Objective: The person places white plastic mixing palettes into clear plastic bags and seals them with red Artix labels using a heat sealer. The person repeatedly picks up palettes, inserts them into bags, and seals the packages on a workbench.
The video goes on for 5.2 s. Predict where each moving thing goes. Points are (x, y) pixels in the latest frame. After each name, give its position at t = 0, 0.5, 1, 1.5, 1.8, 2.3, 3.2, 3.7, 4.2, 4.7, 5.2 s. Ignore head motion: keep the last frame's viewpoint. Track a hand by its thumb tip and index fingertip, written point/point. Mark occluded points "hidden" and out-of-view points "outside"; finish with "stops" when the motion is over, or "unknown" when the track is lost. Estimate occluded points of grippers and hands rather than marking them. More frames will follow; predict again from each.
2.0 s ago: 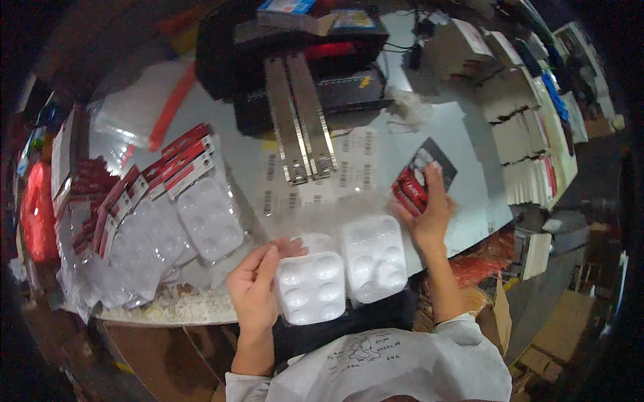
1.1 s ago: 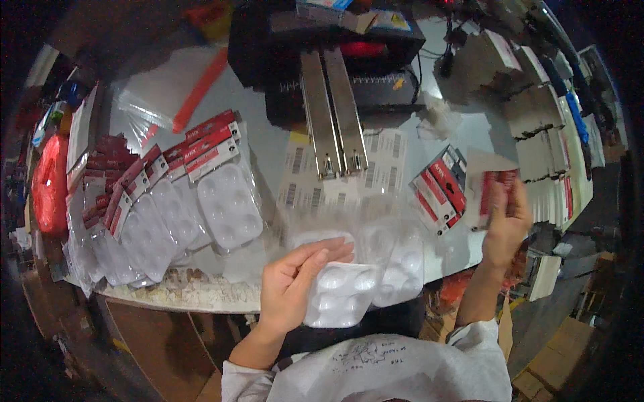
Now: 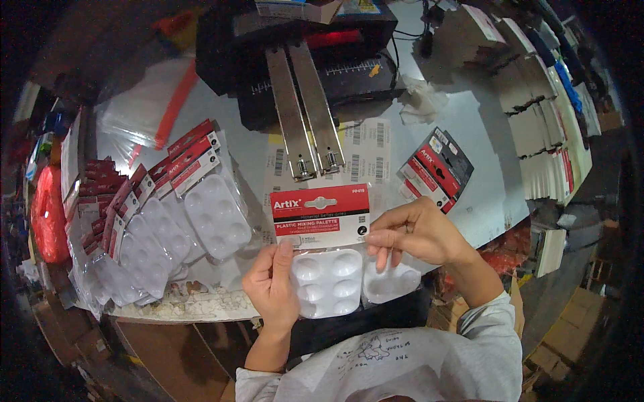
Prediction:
bagged white mixing palette: (327, 283) (330, 238) (216, 241) stops
red Artix header card: (321, 215) (299, 160) (191, 183) stops
bagged white mixing palette: hidden (322, 272) (322, 272) (322, 272) (323, 276) (356, 288) (346, 285) (326, 282) (326, 245) (309, 251) (211, 264)
red Artix header card: hidden hidden (433, 176) (433, 176) (434, 168) (385, 224) (360, 224) (319, 213) (301, 167) (279, 176) (182, 211)
left hand: (282, 246)/(291, 251) (278, 188)/(289, 200) (163, 221)/(160, 215) (286, 245)/(266, 245) (284, 250)/(278, 255) (335, 255)/(343, 249) (312, 250)/(313, 253) (284, 239)/(290, 246) (277, 198)/(285, 209) (248, 209)/(254, 215) (359, 226)/(343, 223)
right hand: (375, 236)/(372, 244) (357, 169)/(352, 181) (431, 105)/(437, 91) (428, 145)/(454, 103) (405, 194)/(440, 155) (374, 240)/(386, 203) (379, 205)/(382, 193) (369, 231)/(366, 239) (358, 181)/(353, 187) (401, 168)/(397, 162) (412, 191)/(444, 159)

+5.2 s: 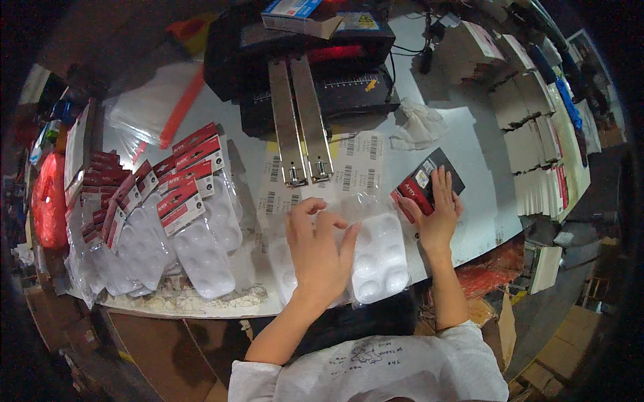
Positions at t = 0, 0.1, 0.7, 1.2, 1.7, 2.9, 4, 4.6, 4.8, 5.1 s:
bagged white mixing palette: (302, 269) (363, 272) (335, 298) (324, 292) (318, 249) (212, 258) stops
red Artix header card: (428, 186) (423, 189) (355, 241) (323, 222) (300, 180) (179, 216) stops
bagged white mixing palette: hidden hidden hidden hidden hidden (347, 273) (318, 282) (316, 266) (314, 257) (313, 239)
red Artix header card: hidden hidden (426, 184) (426, 184) (426, 184) (450, 188) (309, 214) (305, 199) (304, 190) (296, 171)
left hand: (348, 233)/(332, 230) (336, 239)/(324, 240) (323, 261)/(324, 262) (288, 246)/(294, 252) (272, 205)/(280, 218) (310, 250)/(303, 257) (277, 242)/(284, 248) (273, 222)/(282, 232) (273, 213)/(283, 224) (267, 196)/(278, 210)
right hand: (404, 203)/(436, 173) (406, 202)/(433, 174) (347, 251)/(358, 231) (366, 244)/(366, 251) (347, 191)/(344, 203) (425, 205)/(436, 181) (356, 239)/(353, 248) (352, 213)/(345, 226) (349, 204)/(343, 216) (347, 184)/(339, 196)

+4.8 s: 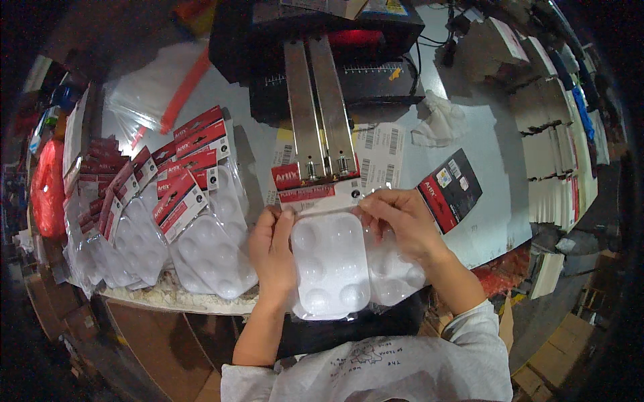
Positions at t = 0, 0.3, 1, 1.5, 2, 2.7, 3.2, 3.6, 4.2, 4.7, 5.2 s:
bagged white mixing palette: (330, 263) (330, 245) (232, 275) stops
red Artix header card: (317, 184) (309, 162) (232, 217) stops
bagged white mixing palette: hidden hidden (318, 267) (359, 301) (348, 310) (331, 253) (278, 259) (187, 246) stops
red Artix header card: (450, 190) (450, 190) (441, 190) (383, 236) (372, 247) (316, 174) (258, 185) (193, 189) stops
bagged white mixing palette: hidden hidden hidden hidden hidden hidden (325, 269) (325, 269) (323, 270) (334, 313) (330, 298)
red Artix header card: hidden hidden hidden (458, 197) (458, 197) (458, 197) (458, 197) (458, 197) (442, 206) (345, 262) (328, 231)
left hand: (283, 208)/(293, 220) (277, 189)/(288, 204) (355, 238)/(337, 227) (340, 268)/(348, 262) (328, 266)/(330, 265) (282, 200)/(288, 211) (222, 211)/(225, 210) (261, 240)/(255, 211) (294, 236)/(278, 236) (317, 267)/(325, 269) (290, 252)/(297, 260)
right hand: (366, 202)/(359, 214) (365, 180)/(355, 192) (413, 213)/(451, 181) (382, 256)/(390, 226) (366, 255)/(375, 226) (368, 189)/(359, 201) (407, 186)/(427, 164) (405, 213)/(452, 178) (420, 211)/(450, 184) (345, 263)/(359, 234) (376, 249)/(379, 248)

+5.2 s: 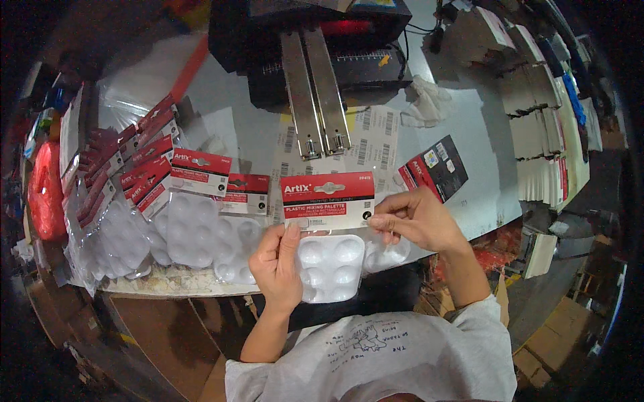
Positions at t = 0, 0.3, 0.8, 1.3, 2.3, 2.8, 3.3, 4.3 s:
bagged white mixing palette: (330, 268) (323, 260) (325, 257) (328, 220) (230, 234) stops
red Artix header card: (328, 200) (314, 188) (317, 186) (308, 142) (213, 177) stops
bagged white mixing palette: hidden hidden hidden hidden (322, 246) (348, 284) (344, 281) (321, 260)
red Artix header card: (436, 171) (436, 171) (436, 171) (436, 171) (426, 182) (377, 219) (363, 228) (322, 193)
left hand: (291, 227)/(298, 235) (281, 217)/(287, 228) (284, 211)/(288, 224) (278, 171)/(284, 184) (340, 203)/(332, 198) (322, 241)/(327, 236) (320, 243)/(322, 244) (284, 219)/(288, 223)
right hand: (371, 220)/(373, 221) (362, 220)/(358, 231) (366, 210)/(361, 221) (359, 160)/(349, 169) (420, 188)/(435, 165) (367, 232)/(365, 208) (359, 247)/(364, 216) (370, 219)/(364, 220)

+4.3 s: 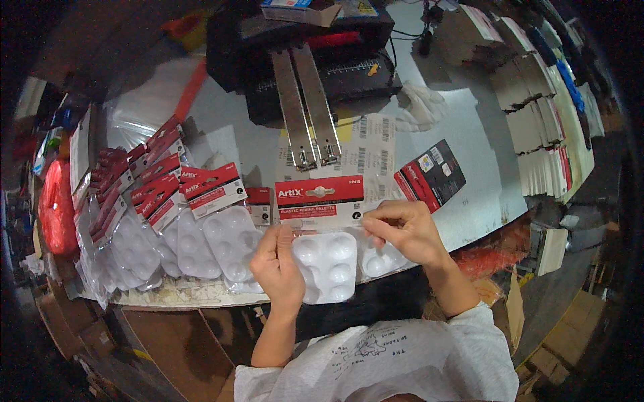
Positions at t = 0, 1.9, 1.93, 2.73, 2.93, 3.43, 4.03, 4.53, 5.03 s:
bagged white mixing palette: (324, 267) (211, 254) stops
red Artix header card: (320, 202) (177, 208) stops
bagged white mixing palette: hidden (334, 288) (333, 288) (328, 271) (334, 254) (327, 228) (254, 223) stops
red Artix header card: (430, 176) (355, 221) (355, 221) (320, 208) (313, 187) (302, 160) (237, 170) stops
bagged white mixing palette: hidden hidden hidden hidden hidden hidden (325, 251) (341, 286) (341, 286)
red Artix header card: hidden (431, 177) (431, 177) (431, 177) (431, 177) (431, 177) (427, 182) (357, 218) (346, 221)
left hand: (285, 228)/(290, 233) (312, 247)/(314, 240) (311, 247)/(314, 241) (289, 238)/(295, 242) (288, 216)/(294, 225) (273, 195)/(279, 202) (301, 219)/(280, 221) (318, 245)/(319, 235) (319, 241)/(323, 246)
right hand: (368, 224)/(364, 226) (355, 229)/(360, 209) (350, 230)/(356, 212) (368, 228)/(365, 232) (358, 196)/(353, 206) (369, 165)/(362, 166) (398, 207)/(438, 170) (373, 231)/(373, 201) (348, 239)/(352, 217)

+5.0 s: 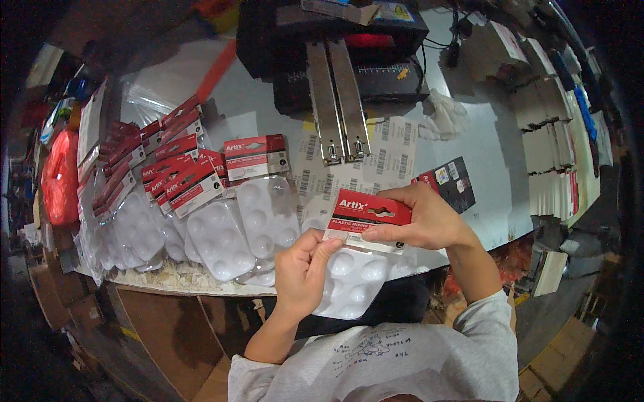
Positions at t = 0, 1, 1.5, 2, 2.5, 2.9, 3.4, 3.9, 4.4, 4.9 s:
bagged white mixing palette: (352, 285) (347, 218) (238, 262) (238, 262) (238, 262) (238, 262) (238, 262) (238, 262) hidden hidden
red Artix header card: (368, 220) (328, 151) (190, 179) hidden hidden hidden hidden hidden hidden hidden
bagged white mixing palette: hidden hidden (332, 249) (392, 258) (378, 246) (365, 286) (360, 278) (345, 248) (336, 229) (219, 235)
red Artix header card: (447, 185) (447, 185) (447, 185) (447, 192) (441, 203) (381, 223) (372, 220) (335, 185) (324, 158) (192, 180)
left hand: (336, 238)/(338, 243) (298, 172)/(307, 183) (193, 194)/(173, 188) (360, 219)/(327, 209) (349, 235)/(339, 233) (349, 249)/(354, 247) (328, 239)/(331, 238) (304, 207)/(306, 220) (288, 183)/(291, 189) (319, 220)/(301, 213)
right hand: (367, 238)/(370, 217) (377, 170)/(370, 175) (425, 202)/(461, 172) (402, 216)/(454, 180) (426, 205)/(445, 187) (372, 234)/(376, 213) (376, 234)/(385, 215) (378, 200)/(372, 207) (397, 170)/(388, 170) (403, 203)/(457, 175)

